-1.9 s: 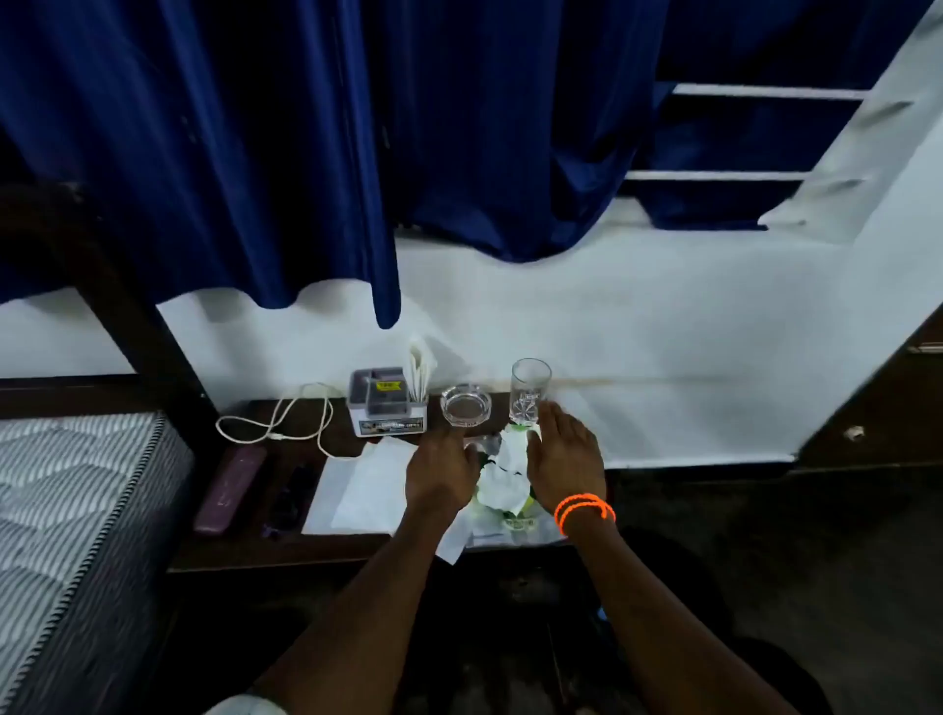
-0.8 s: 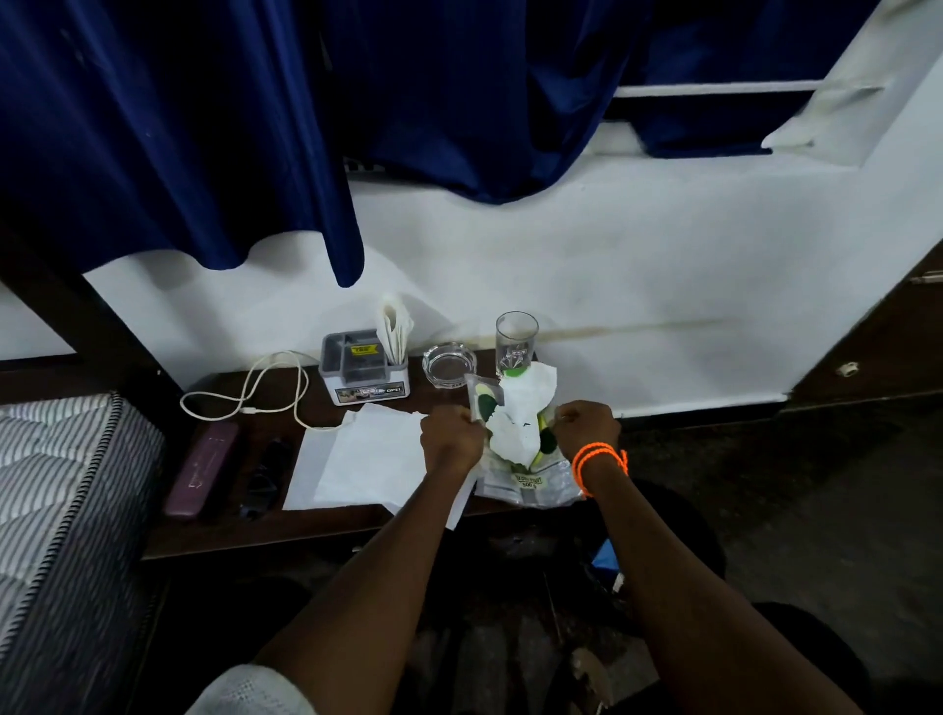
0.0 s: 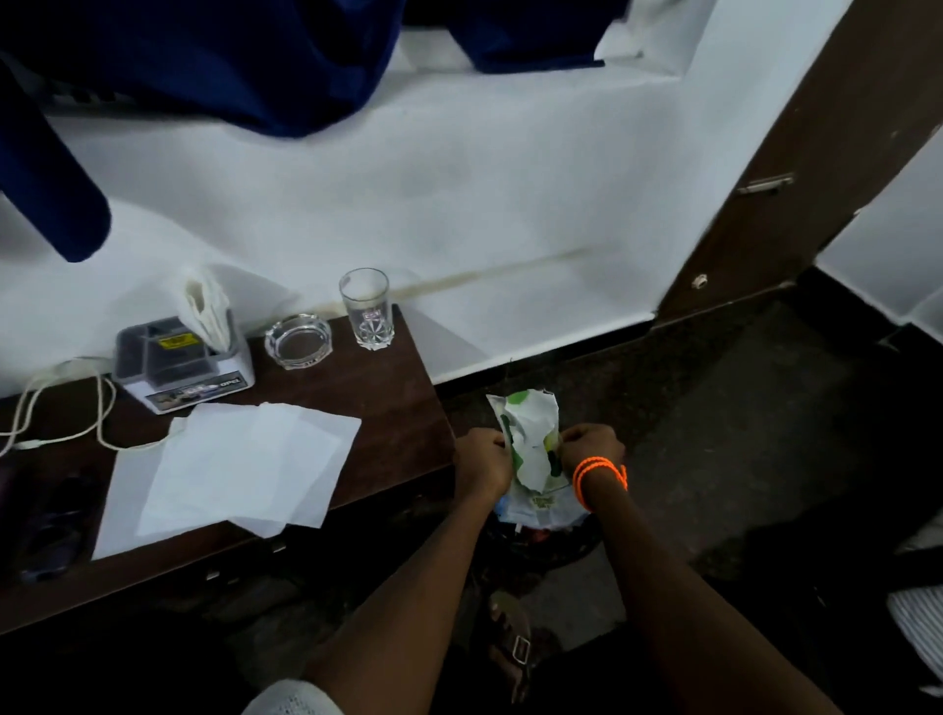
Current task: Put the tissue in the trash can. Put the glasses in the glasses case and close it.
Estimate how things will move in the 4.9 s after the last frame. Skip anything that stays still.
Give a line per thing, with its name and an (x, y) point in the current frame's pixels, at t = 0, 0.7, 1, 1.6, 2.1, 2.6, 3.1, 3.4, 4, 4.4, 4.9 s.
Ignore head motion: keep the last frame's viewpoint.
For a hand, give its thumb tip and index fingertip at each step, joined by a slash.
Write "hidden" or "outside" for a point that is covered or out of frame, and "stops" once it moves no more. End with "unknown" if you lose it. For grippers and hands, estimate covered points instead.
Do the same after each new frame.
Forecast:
crumpled tissue with green-patterned wrapper: (532, 454) (531, 481) (535, 489) (500, 489) (500, 489) (500, 489) hidden hidden hidden hidden hidden
left hand: (493, 465)/(504, 472) (505, 490)/(506, 487) (514, 503)/(514, 497) (474, 475)/(478, 484) (211, 499)/(229, 488) (35, 518)/(37, 497) outside outside outside outside outside
right hand: (560, 449)/(555, 442) (552, 471)/(551, 472) (556, 482)/(554, 469) (490, 417)/(480, 406) (288, 448)/(272, 437) (149, 473)/(144, 467) (13, 502)/(14, 496) outside outside outside outside

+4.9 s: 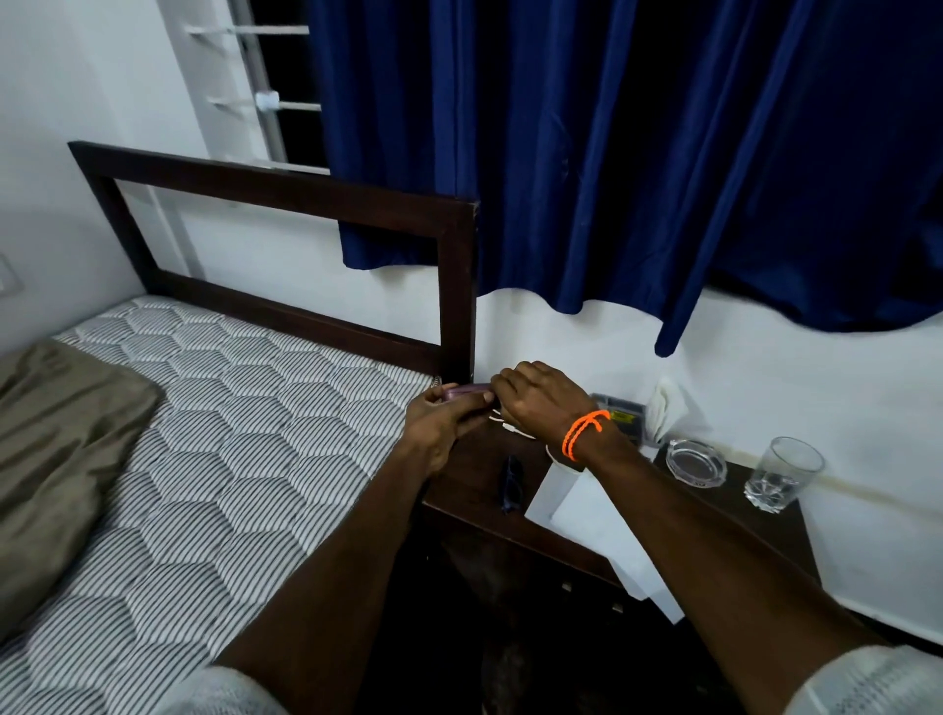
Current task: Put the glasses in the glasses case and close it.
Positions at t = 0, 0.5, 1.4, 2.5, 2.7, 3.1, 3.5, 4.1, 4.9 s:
purple glasses case: (480, 394) (479, 388) (475, 407) (480, 409) (462, 403) (445, 427) (454, 430) (456, 427) (552, 392)
dark sunglasses: (511, 484) (511, 484) (511, 484) (511, 484) (511, 484) (511, 484) (511, 484) (509, 475) (568, 381)
left hand: (492, 402)/(468, 394) (490, 403)/(476, 392) (471, 432)/(461, 401) (468, 443)/(455, 400) (455, 443)/(439, 405) (446, 462)/(417, 425) (451, 468)/(423, 427) (457, 463)/(427, 424) (558, 431)/(518, 375)
right hand: (506, 397)/(507, 381) (503, 390)/(503, 373) (497, 402)/(497, 392) (507, 366)/(524, 401) (515, 388)/(519, 404) (525, 470)/(503, 470) (524, 472)/(498, 469) (524, 466)/(512, 458) (585, 387)/(576, 374)

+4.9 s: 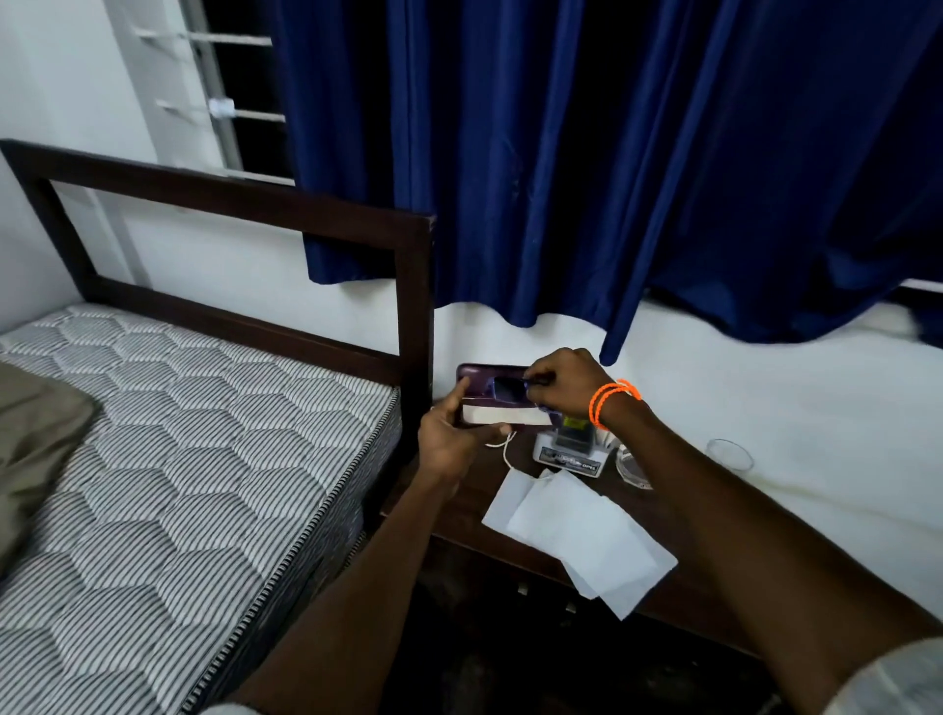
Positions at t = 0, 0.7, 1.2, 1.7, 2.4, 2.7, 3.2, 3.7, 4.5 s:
purple glasses case: (504, 400) (524, 387) (524, 383) (521, 385) (522, 401) (518, 401) (507, 401) (461, 432) (425, 464)
left hand: (509, 437)/(472, 384) (534, 430)/(496, 375) (534, 423)/(501, 367) (516, 421)/(479, 363) (493, 391)/(484, 382) (498, 397)/(483, 383) (488, 400)/(470, 388) (458, 461)/(442, 438) (434, 485)/(411, 471)
right hand: (535, 394)/(527, 382) (542, 397)/(532, 383) (540, 400)/(539, 382) (585, 349)/(560, 373) (545, 400)/(557, 392) (540, 392)/(553, 391) (529, 392)/(537, 396) (483, 427)/(503, 422) (434, 461)/(450, 460)

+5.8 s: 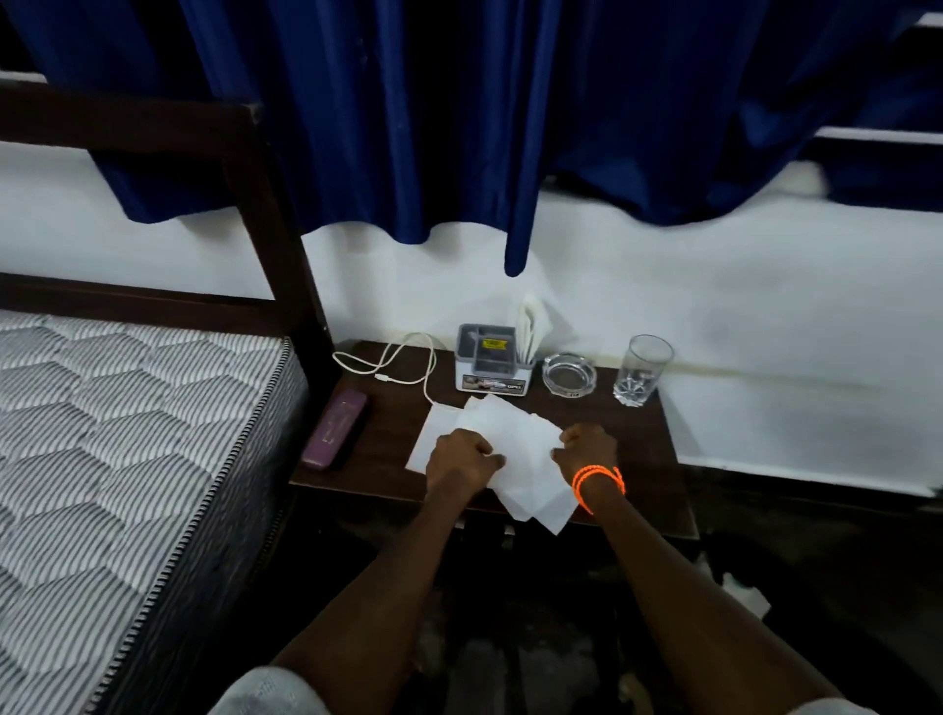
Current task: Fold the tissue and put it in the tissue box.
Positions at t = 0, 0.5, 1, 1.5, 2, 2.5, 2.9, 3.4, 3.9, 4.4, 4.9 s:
stack of white tissues: (516, 460) (523, 453) (529, 458) (529, 458) (524, 457) (531, 450) (526, 450) (527, 452) (510, 450) (510, 441) (528, 450)
left hand: (509, 458)/(491, 452) (527, 476)/(502, 446) (528, 441)/(528, 433) (488, 456)/(464, 445) (494, 471)/(477, 458) (483, 435)/(491, 422) (483, 435)/(492, 420) (480, 410)/(478, 438) (462, 448)/(455, 442) (474, 440)/(469, 435) (457, 445)/(437, 443)
right hand: (550, 457)/(558, 446) (541, 469)/(555, 451) (546, 449)/(550, 413) (560, 449)/(571, 436) (552, 450)/(556, 418) (559, 431)/(550, 424) (538, 433)/(537, 417) (543, 435)/(553, 408) (543, 436)/(527, 436) (553, 428)/(532, 423) (537, 435)/(543, 411)

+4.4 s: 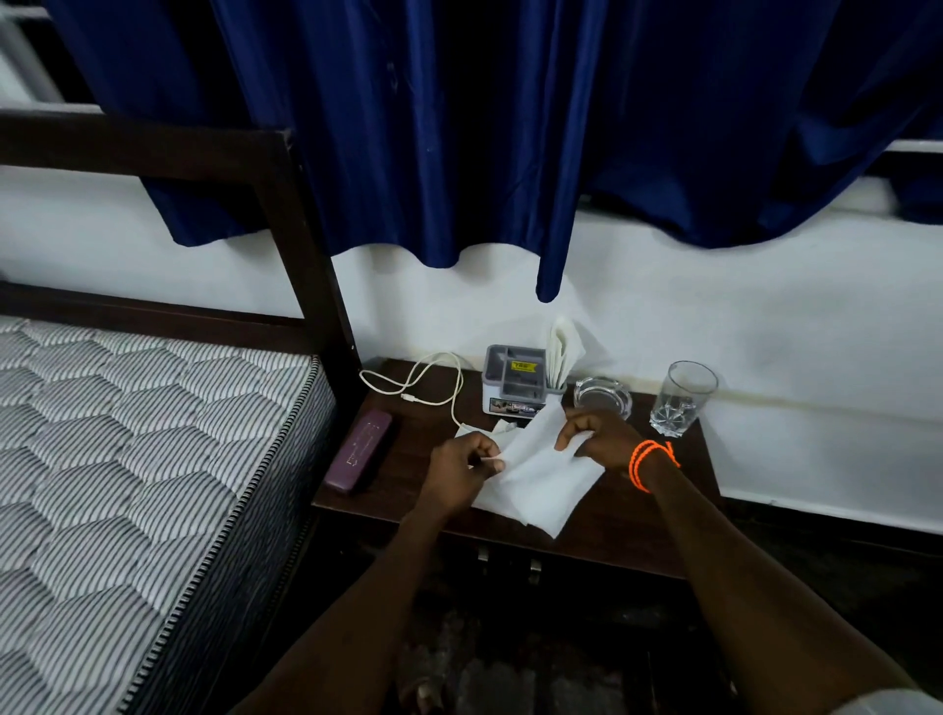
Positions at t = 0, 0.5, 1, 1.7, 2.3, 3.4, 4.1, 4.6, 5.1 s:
stack of white tissues: (539, 472) (558, 481) (545, 487) (540, 491) (547, 498) (538, 494) (523, 465) (532, 427) (529, 451)
left hand: (501, 470)/(496, 464) (483, 473)/(463, 470) (485, 489)/(478, 485) (470, 476)/(465, 479) (462, 488)/(485, 484) (447, 498)/(438, 497) (465, 440)/(466, 419) (502, 442)/(493, 422) (505, 473)/(506, 442)
right hand: (585, 459)/(563, 453) (568, 465)/(574, 439) (575, 470)/(566, 463) (579, 476)/(564, 470) (597, 473)/(568, 471) (569, 467)/(554, 462) (541, 453)/(535, 422) (549, 424)/(547, 406) (550, 459)/(554, 439)

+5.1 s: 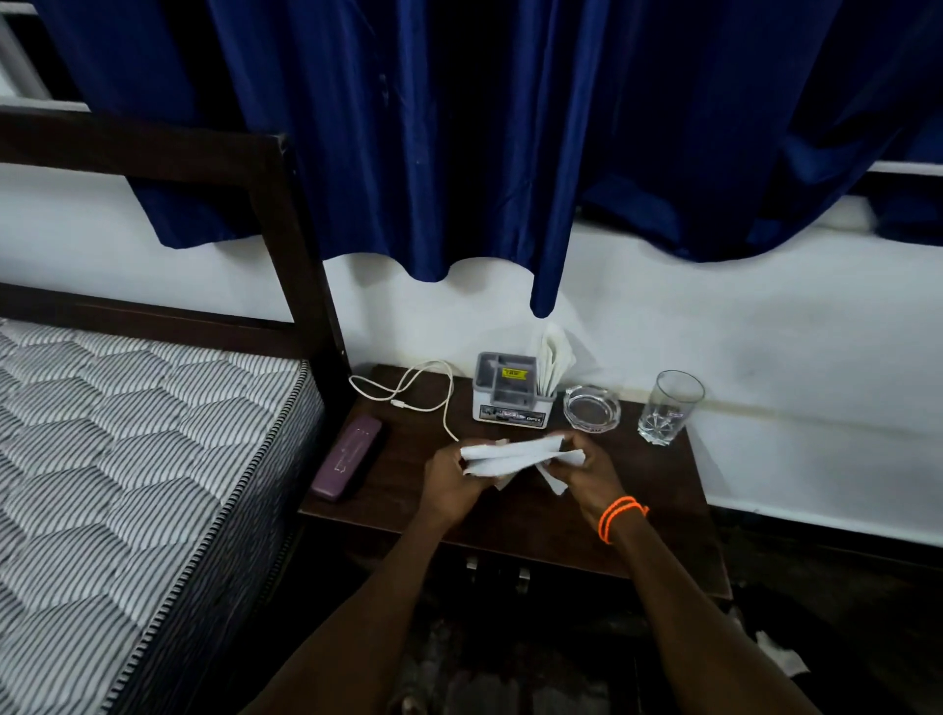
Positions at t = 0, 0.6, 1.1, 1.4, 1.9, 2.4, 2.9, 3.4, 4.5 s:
stack of white tissues: (519, 458) (531, 443) (532, 444) (527, 441) (526, 442) (521, 441) (508, 416) (502, 338) (485, 333)
left hand: (495, 481)/(496, 449) (517, 452)/(502, 431) (519, 465)/(503, 444) (521, 461)/(500, 432) (510, 465)/(491, 442) (502, 455)/(488, 454) (490, 428)/(485, 443) (492, 353)/(474, 373) (477, 346)/(475, 360)
right hand: (539, 467)/(544, 446) (543, 460)/(548, 436) (546, 461)/(549, 441) (542, 465)/(546, 437) (544, 462)/(547, 439) (545, 454)/(549, 438) (529, 427)/(532, 422) (511, 351)/(535, 362) (489, 342)/(496, 345)

